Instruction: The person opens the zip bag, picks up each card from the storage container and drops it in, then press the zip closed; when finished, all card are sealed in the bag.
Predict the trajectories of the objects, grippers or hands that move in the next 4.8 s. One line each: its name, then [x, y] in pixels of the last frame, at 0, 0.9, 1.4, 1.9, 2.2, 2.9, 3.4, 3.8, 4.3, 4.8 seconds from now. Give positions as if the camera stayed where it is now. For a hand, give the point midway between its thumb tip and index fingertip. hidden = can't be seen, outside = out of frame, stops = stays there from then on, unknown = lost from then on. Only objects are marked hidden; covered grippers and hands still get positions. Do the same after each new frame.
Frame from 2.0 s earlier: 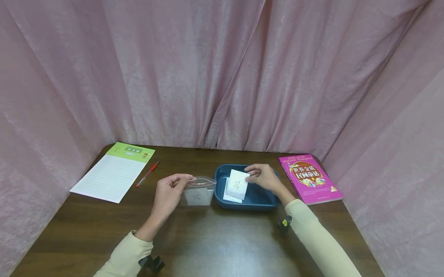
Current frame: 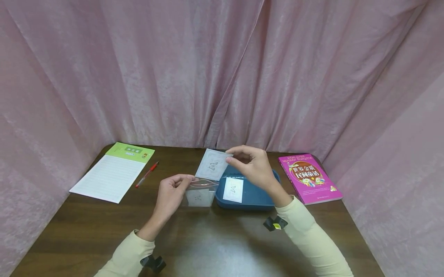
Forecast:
white card with a drawing: [213, 166] [208, 172] [206, 178] [204, 186] [202, 191] hidden hidden hidden hidden hidden
right hand: [225, 157] [220, 163] [216, 168] [213, 175] [212, 180] [210, 186] [209, 186] [215, 182] [232, 175] [236, 175]

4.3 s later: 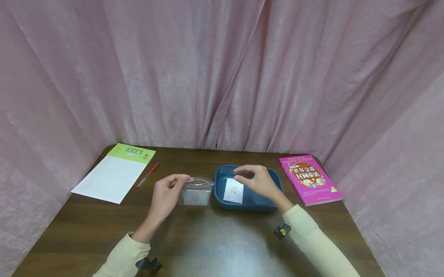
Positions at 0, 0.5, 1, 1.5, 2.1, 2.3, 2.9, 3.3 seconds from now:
right hand: [232, 175] [236, 176] [238, 179] [237, 181] [235, 184] [236, 183] [239, 177] [241, 176]

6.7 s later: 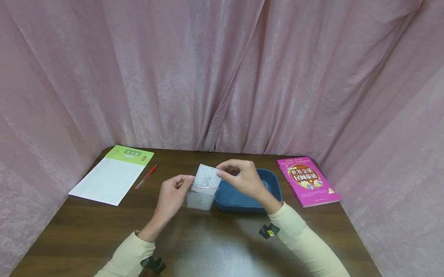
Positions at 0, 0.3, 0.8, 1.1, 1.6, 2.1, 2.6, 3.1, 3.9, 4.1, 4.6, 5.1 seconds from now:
white card with a drawing: [206, 181] [205, 185] [201, 193] [201, 193] hidden hidden hidden hidden hidden hidden hidden hidden
right hand: [216, 171] [213, 174] [209, 183] [209, 187] [208, 186] [208, 184] [209, 189] stops

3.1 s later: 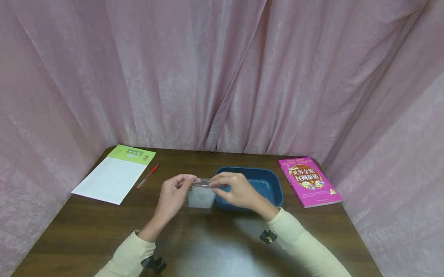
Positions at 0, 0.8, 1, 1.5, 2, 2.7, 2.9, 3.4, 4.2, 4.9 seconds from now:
left hand: [193, 177] [190, 176] [190, 176] [193, 180] [191, 185] [190, 190] [191, 188] [194, 188] [197, 193] [197, 194]

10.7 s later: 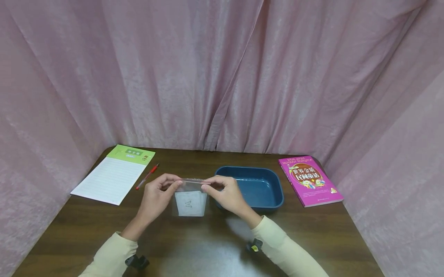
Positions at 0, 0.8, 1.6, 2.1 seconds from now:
clear plastic zip bag: [190, 199] [174, 196] [170, 197] [170, 199]
left hand: [180, 181] [166, 175] stops
right hand: [199, 186] [186, 178] [182, 178] [183, 180]

